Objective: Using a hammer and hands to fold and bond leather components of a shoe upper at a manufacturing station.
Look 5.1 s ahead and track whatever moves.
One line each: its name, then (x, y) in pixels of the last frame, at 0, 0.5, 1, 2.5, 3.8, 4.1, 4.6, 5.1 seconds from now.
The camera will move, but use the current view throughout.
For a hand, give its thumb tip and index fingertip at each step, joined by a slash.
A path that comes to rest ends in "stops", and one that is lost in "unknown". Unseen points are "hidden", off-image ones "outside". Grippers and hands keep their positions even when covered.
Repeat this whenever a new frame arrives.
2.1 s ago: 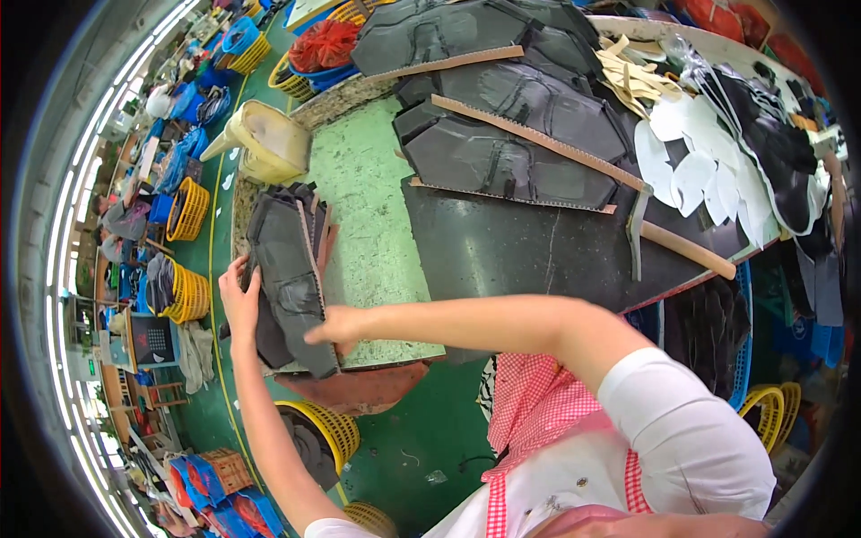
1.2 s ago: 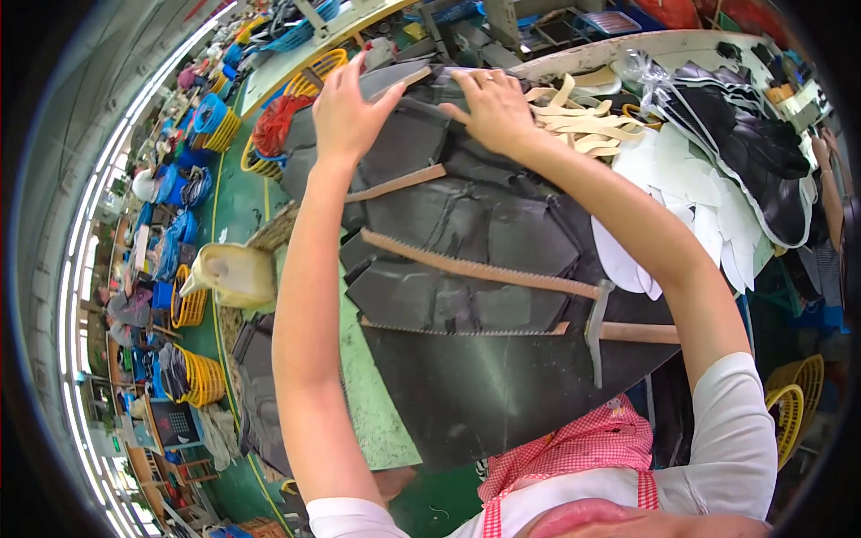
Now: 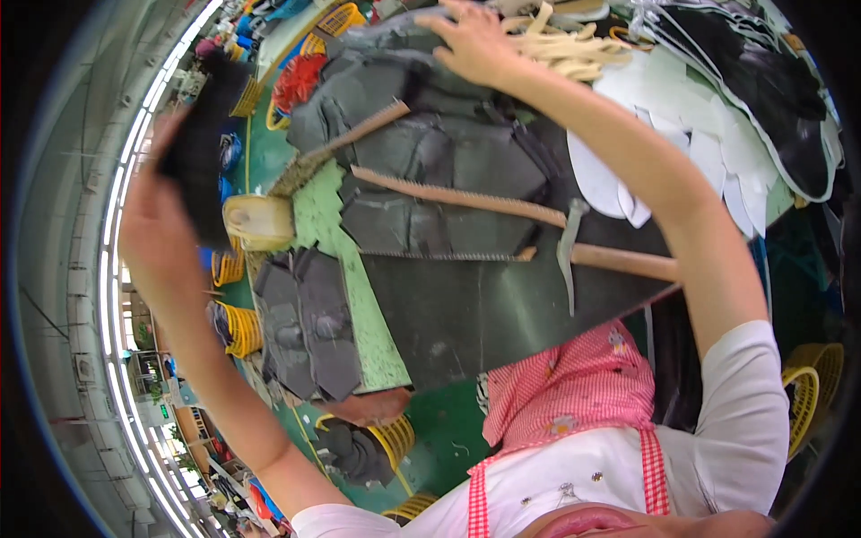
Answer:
hammer with wooden handle: (595, 258) (574, 245) (611, 320) (593, 326) (580, 329) (577, 344) (574, 323) (564, 327)
dark shoe upper with tan trim: (204, 148) (455, 326) (526, 363) (523, 368) (528, 369) (528, 373) (517, 375) (516, 374)
left hand: (183, 176)/(197, 130) (469, 296)/(455, 268) (545, 318)/(535, 292) (537, 308)/(535, 302) (529, 328)/(527, 317) (522, 339)/(525, 329) (502, 342)/(507, 333) (497, 344)/(499, 335)
right hand: (443, 45)/(432, 18) (594, 260)/(590, 226) (592, 328)/(601, 306) (587, 321)/(584, 300) (574, 326)/(570, 302) (575, 344)/(570, 319) (562, 341)/(552, 313) (557, 342)/(544, 318)

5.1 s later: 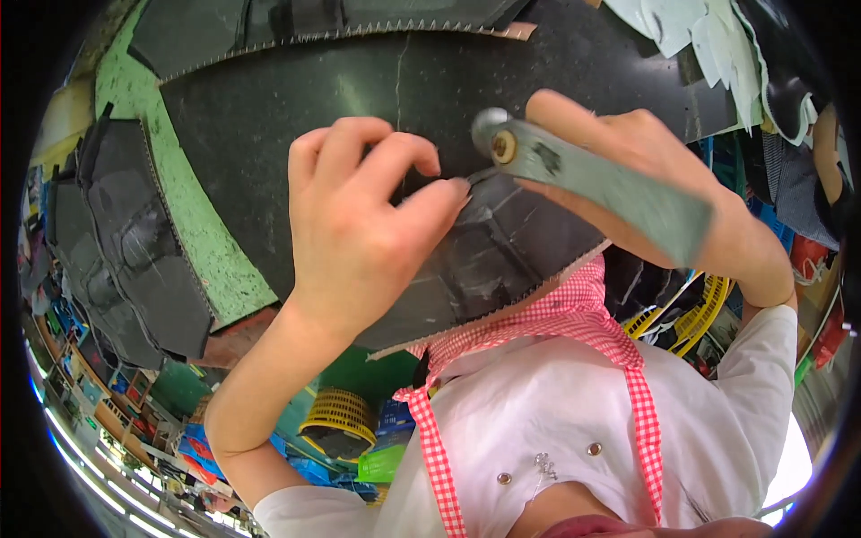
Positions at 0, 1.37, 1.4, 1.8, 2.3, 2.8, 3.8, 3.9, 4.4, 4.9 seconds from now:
hammer with wooden handle: (585, 179) (695, 154) (661, 173) (663, 126) (618, 207) (605, 199) (581, 171) (587, 203) (561, 167) (535, 203)
dark shoe upper with tan trim: (478, 256) (555, 220) (556, 220) (551, 225) (547, 232) (550, 239) (543, 232) (545, 241) (539, 238) (535, 248)
left hand: (435, 204)/(447, 186) (507, 165)/(528, 149) (508, 167)/(529, 151) (496, 164)/(514, 142) (473, 165)/(500, 144) (473, 171)/(488, 152) (418, 198)/(432, 183) (424, 200)/(436, 189) (399, 198)/(409, 177) (405, 208)/(401, 203)
right hand: (555, 203)/(544, 158) (632, 162)/(641, 133) (616, 177)/(622, 148) (611, 170)/(617, 132) (585, 186)/(588, 156) (577, 194)/(579, 152) (536, 207)/(538, 166) (534, 216)/(538, 173) (503, 199)/(497, 166) (489, 212)/(504, 172)

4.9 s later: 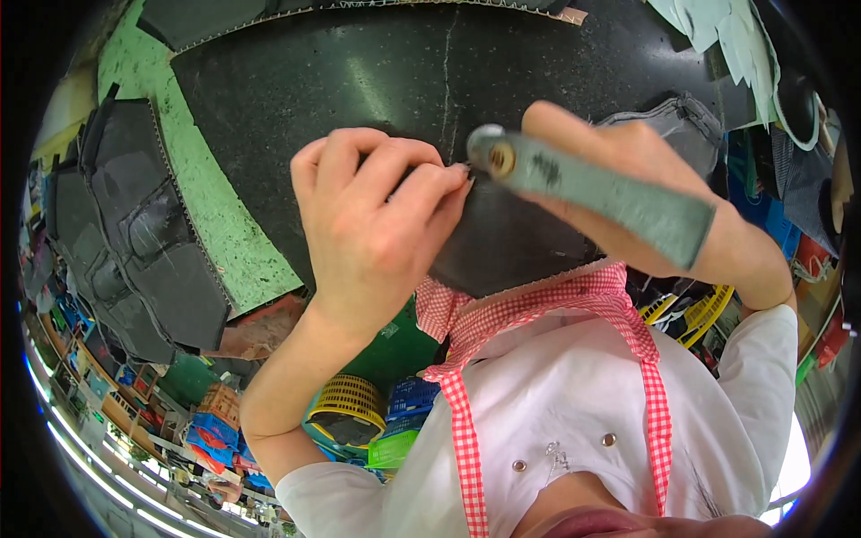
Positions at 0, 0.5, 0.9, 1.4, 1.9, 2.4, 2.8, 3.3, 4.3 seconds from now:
hammer with wooden handle: (585, 186) (576, 142) hidden outside outside outside (678, 175) (692, 156) (680, 167)
dark shoe upper with tan trim: (572, 231) (577, 214) (262, 135) (139, 245) stops
dark shoe upper with stitched edge: hidden hidden hidden hidden hidden (401, 230) (516, 207) (504, 201) (502, 234)
left hand: (442, 187)/(442, 182) (463, 209)/(442, 151) (216, 306)/(175, 296) unknown
right hand: (538, 193)/(555, 153) (537, 184)/(531, 152) outside unknown

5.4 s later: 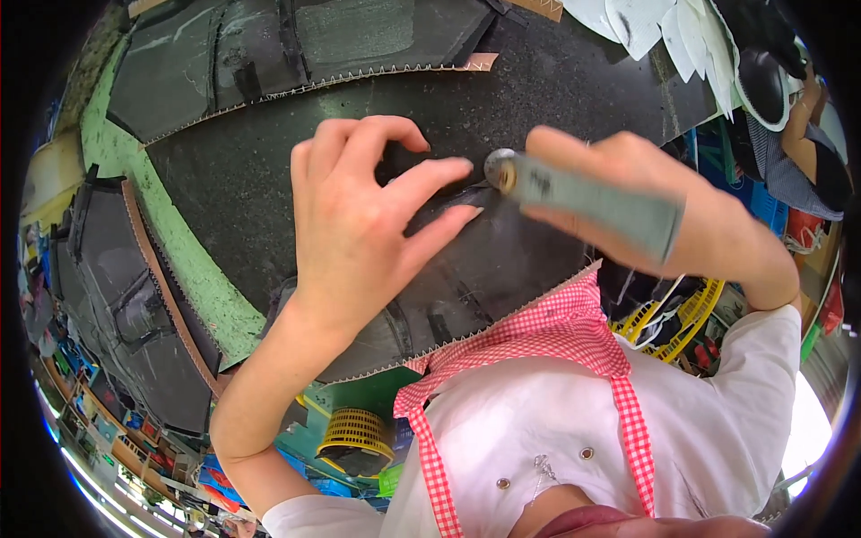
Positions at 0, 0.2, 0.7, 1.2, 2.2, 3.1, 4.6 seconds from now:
hammer with wooden handle: (585, 199) (594, 201) (560, 171) (524, 264) (617, 143) (610, 229) (569, 210)
dark shoe upper with stitched edge: (437, 282) (435, 293) (424, 290) (421, 296) (436, 287) (502, 260) (506, 261)
left hand: (448, 207)/(454, 190) (451, 219)/(459, 203) (411, 233)/(422, 213) (387, 235)/(397, 222) (388, 250)/(390, 235) (457, 209)/(459, 177) (418, 232)/(426, 213)
right hand: (548, 215)/(555, 183) (549, 218)/(549, 187) (515, 228)/(505, 192) (496, 246)/(495, 213) (548, 194)/(547, 152) (576, 247)/(575, 207) (524, 213)/(515, 183)

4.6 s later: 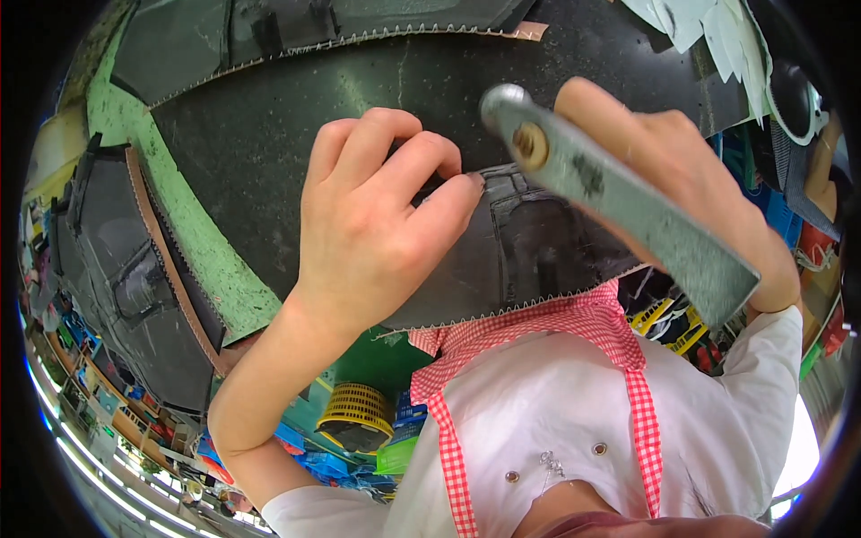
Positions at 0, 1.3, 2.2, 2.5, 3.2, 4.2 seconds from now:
hammer with wooden handle: (612, 195) (556, 232) (510, 229) (504, 244) (624, 9) outside
dark shoe upper with stitched edge: (538, 242) (525, 260) (502, 252) (490, 265) (435, 222) outside
left hand: (447, 203)/(459, 184) (396, 223)/(406, 197) (367, 240)/(365, 220) (386, 242)/(379, 232) (306, 280)/(269, 257) unknown
right hand: (564, 193)/(559, 160) (523, 236)/(504, 199) (475, 259)/(467, 219) (477, 250)/(466, 218) (561, 16)/(547, 3) outside

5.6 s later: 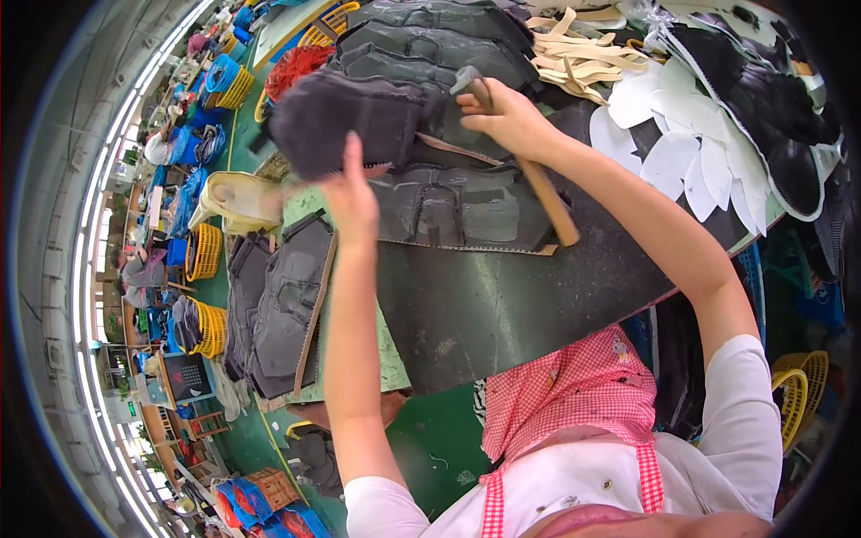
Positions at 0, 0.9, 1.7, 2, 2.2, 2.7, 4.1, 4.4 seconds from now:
hammer with wooden handle: (518, 151) (507, 152) (474, 170) (476, 161) (478, 157) (476, 153) (482, 164) (477, 167)
fur-lined shoe upper with long tan trim: (350, 124) (346, 81) (449, 87) (463, 62) (464, 49) (431, 52) (468, 97) (460, 118)
left hand: (360, 151)/(346, 129) (325, 80)/(316, 68) (405, 111)/(413, 71) (403, 72)/(424, 47) (403, 66)/(421, 41) (400, 108)/(389, 133) (433, 111)/(409, 112) (407, 112)/(399, 110)
right hand: (456, 123)/(461, 101) (458, 126)/(468, 114) (437, 101)/(442, 91) (447, 106)/(444, 103) (453, 106)/(453, 101) (457, 108)/(458, 101) (465, 98)/(474, 75) (455, 111)/(462, 94)

